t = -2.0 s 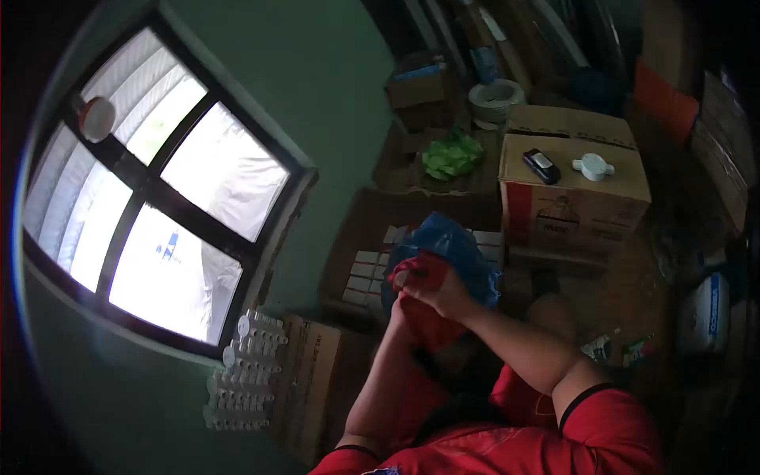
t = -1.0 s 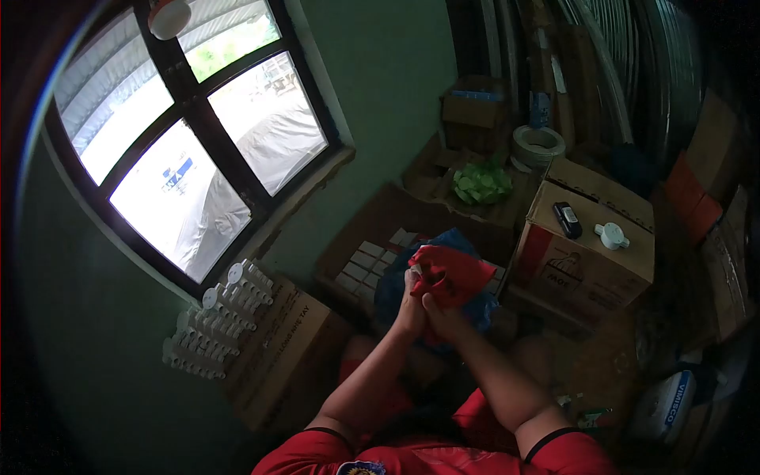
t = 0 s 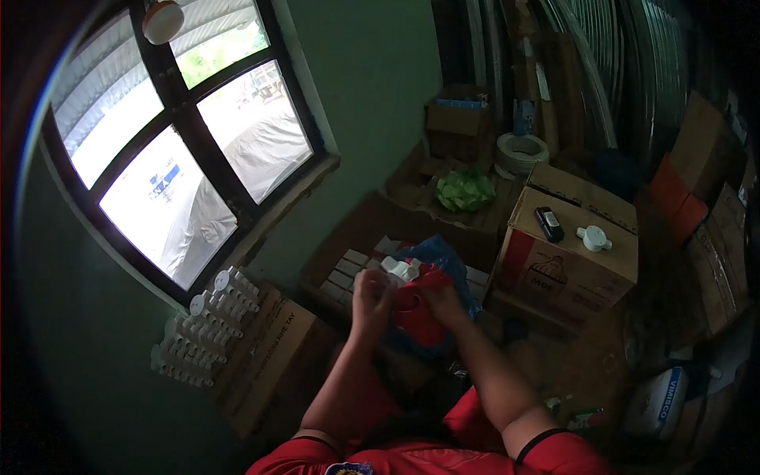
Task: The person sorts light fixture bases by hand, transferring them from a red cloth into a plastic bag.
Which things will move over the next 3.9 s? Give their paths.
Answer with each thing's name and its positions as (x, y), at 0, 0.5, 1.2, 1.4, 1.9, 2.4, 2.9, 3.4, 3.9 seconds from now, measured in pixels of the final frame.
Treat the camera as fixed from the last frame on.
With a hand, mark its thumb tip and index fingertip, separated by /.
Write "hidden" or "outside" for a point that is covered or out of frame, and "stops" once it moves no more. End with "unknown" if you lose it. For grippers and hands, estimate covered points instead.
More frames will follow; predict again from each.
red cloth: (418, 306) (428, 310) (401, 308) (415, 341) (397, 308) (392, 319) (385, 335) (436, 302) (446, 305)
white plastic fixture base: (401, 270) (403, 290) (382, 314) (395, 322) (373, 317) (382, 317) (363, 326) (144, 345) (148, 348)
left hand: (392, 285)/(387, 276) (407, 296)/(405, 290) (390, 318)/(392, 303) (391, 330)/(396, 306) (377, 316)/(379, 307) (375, 313)/(380, 309) (365, 348)/(352, 313) (147, 359)/(138, 331) (148, 361)/(144, 336)
right hand: (418, 288)/(417, 274) (423, 280)/(411, 283) (394, 303)/(398, 298) (406, 291)/(400, 296) (383, 308)/(386, 297) (385, 311)/(387, 297) (382, 328)/(382, 302) (441, 278)/(437, 270) (453, 273)/(447, 266)

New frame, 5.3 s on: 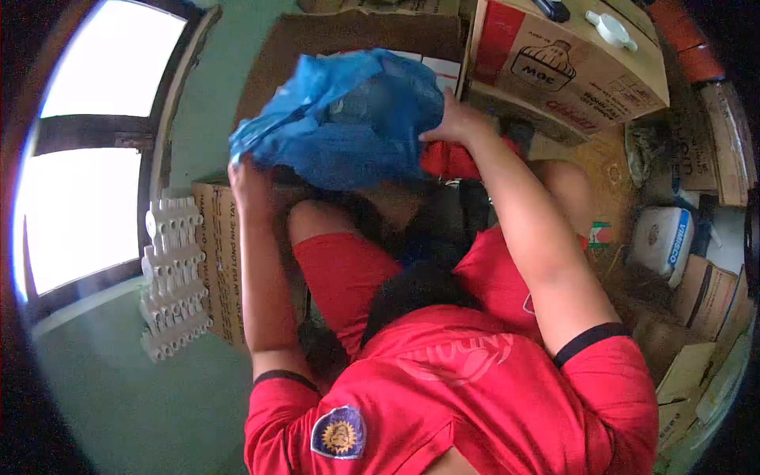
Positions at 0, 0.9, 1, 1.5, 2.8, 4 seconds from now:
red cloth: (457, 160) (507, 257) (504, 266) (494, 265) (444, 150) (312, 215)
blue plastic bag: (347, 121) (355, 171) (364, 172) (400, 149) (372, 132) (340, 145)
left hand: (261, 141)/(260, 126) (231, 231)/(206, 234) (242, 237)/(228, 241) (424, 148)/(419, 140) (321, 200)/(325, 185) (333, 163)/(332, 144)
right hand: (427, 134)/(451, 88) (487, 242)/(487, 190) (484, 254)/(484, 199) (480, 248)/(461, 201) (462, 101)/(494, 72) (330, 239)/(316, 176)

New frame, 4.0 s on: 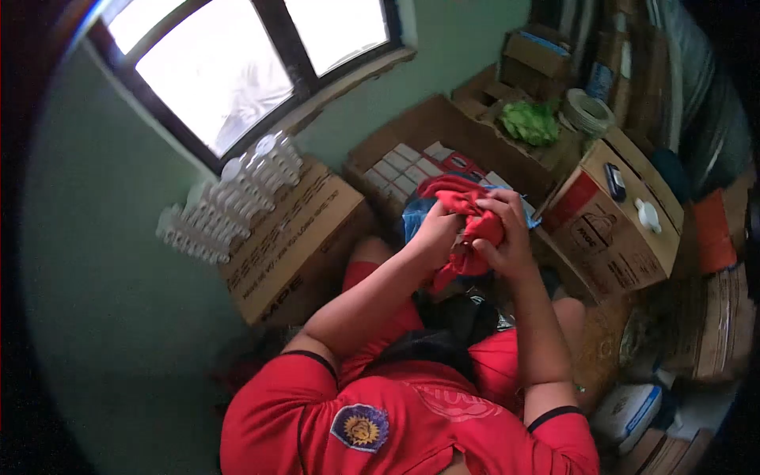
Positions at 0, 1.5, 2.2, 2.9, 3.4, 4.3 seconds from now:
red cloth: (468, 220) (536, 226) (513, 244) (502, 234) (498, 253) (462, 234)
white plastic fixture base: hidden (501, 222) (489, 239) (473, 214) (483, 213) (445, 182)
left hand: (471, 209)/(475, 200) (506, 218)/(514, 209) (500, 214)/(482, 188) (449, 183)/(473, 199) (485, 215)/(473, 196) (453, 202)/(428, 155)
right hand: (469, 238)/(483, 203) (561, 192)/(548, 190) (519, 202)/(508, 193) (519, 202)/(521, 185) (506, 198)/(506, 202) (447, 208)/(465, 191)

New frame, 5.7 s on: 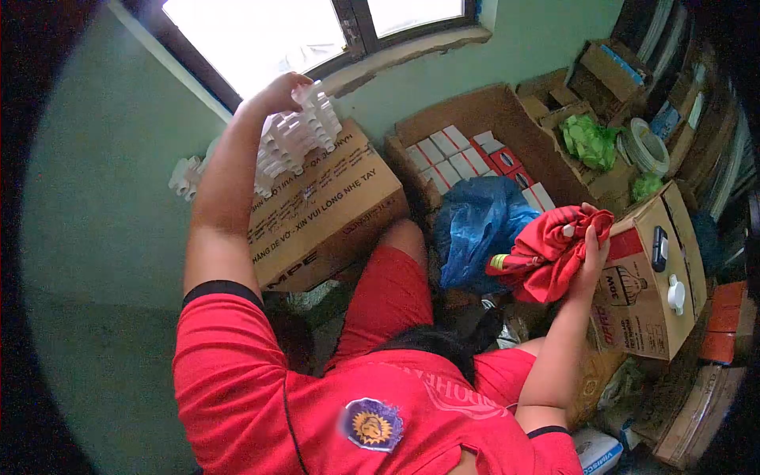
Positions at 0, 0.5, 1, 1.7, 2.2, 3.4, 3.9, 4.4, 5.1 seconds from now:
red cloth: (552, 252) (557, 252) (580, 262) (506, 291) (496, 330) (550, 216) (554, 228) (556, 230) (562, 231)
blue plastic bag: (481, 229) (481, 229) (481, 229) (477, 208) (472, 234) (472, 215) (461, 225) (456, 233) (478, 219)
left hand: (299, 112)/(311, 83) (294, 114)/(312, 85) (488, 289)/(500, 275) (438, 158)/(440, 153) (435, 217)/(439, 197) (469, 221)/(469, 211) (458, 229)/(454, 221) (450, 235)/(446, 226) (471, 229)/(470, 223)
right hand: (590, 226)/(586, 207) (598, 228)/(591, 208) (626, 232)/(607, 216) (499, 260)/(509, 243) (495, 308)/(500, 285) (564, 197)/(566, 204) (556, 213)/(560, 219) (557, 216)/(560, 221) (557, 211)/(563, 215)

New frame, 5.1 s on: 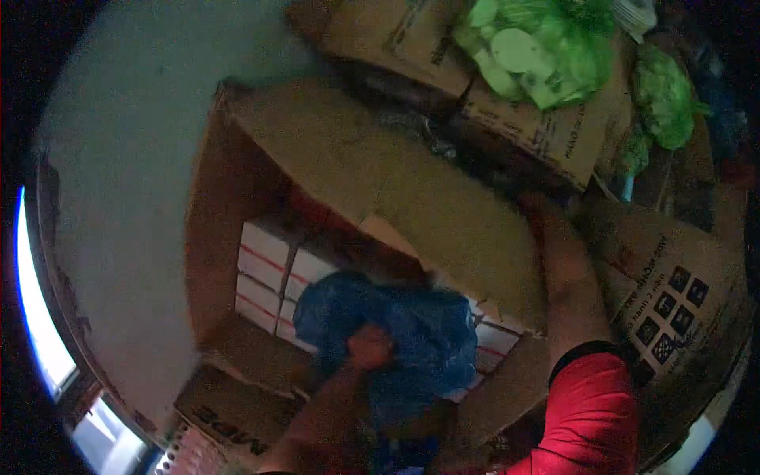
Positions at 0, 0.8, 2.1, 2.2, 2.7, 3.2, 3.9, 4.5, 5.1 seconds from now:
red cloth: (533, 226) (451, 226) (419, 177) (416, 178) (440, 189) (353, 258) (365, 412) (383, 306) (375, 411)
white plastic fixture base: hidden (364, 258) hidden hidden hidden hidden hidden hidden (425, 199)
pair of white plastic fixture bases: hidden hidden hidden hidden (375, 106) (261, 272) (297, 347) stops
left hand: (389, 353)/(383, 340) (150, 343)/(122, 322) (97, 268)/(59, 202) (96, 267)/(59, 201) (97, 288)/(53, 226) (78, 281)/(50, 223) (74, 274)/(47, 232) (76, 278)/(44, 224) (84, 298)/(38, 216)
right hand: (514, 193)/(525, 186) (386, 273)/(395, 255) (386, 132)/(381, 120) (386, 129)/(381, 117) (395, 114)/(387, 98) (256, 298)/(260, 239) (349, 371)/(359, 343) (364, 222)/(381, 206) (345, 395)/(354, 366)

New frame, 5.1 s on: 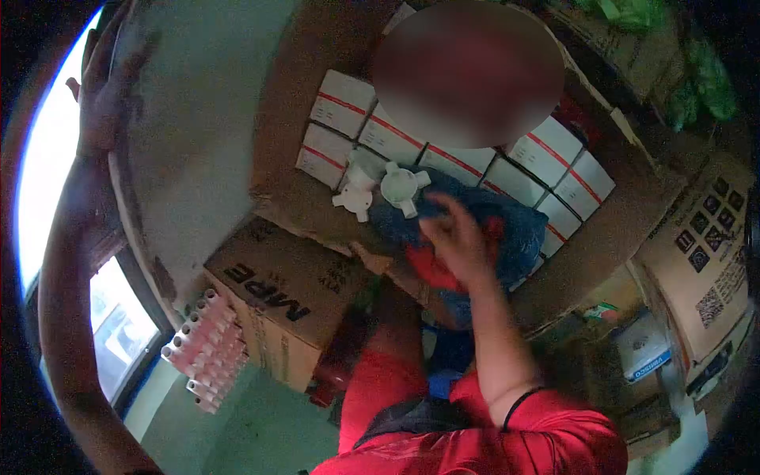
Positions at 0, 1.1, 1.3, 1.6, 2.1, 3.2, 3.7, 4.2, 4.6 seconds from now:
red cloth: (445, 259) (454, 293) (465, 291) (486, 264) (491, 260) outside outside outside (498, 457)
white plastic fixture base: (403, 186) (403, 186) (403, 186) (403, 186) hidden hidden outside outside outside
right hand: (417, 231)/(428, 204) (450, 326)/(442, 277) (468, 334)/(458, 292) (463, 315)/(448, 282) (457, 313)/(441, 288) outside outside outside outside/(534, 466)

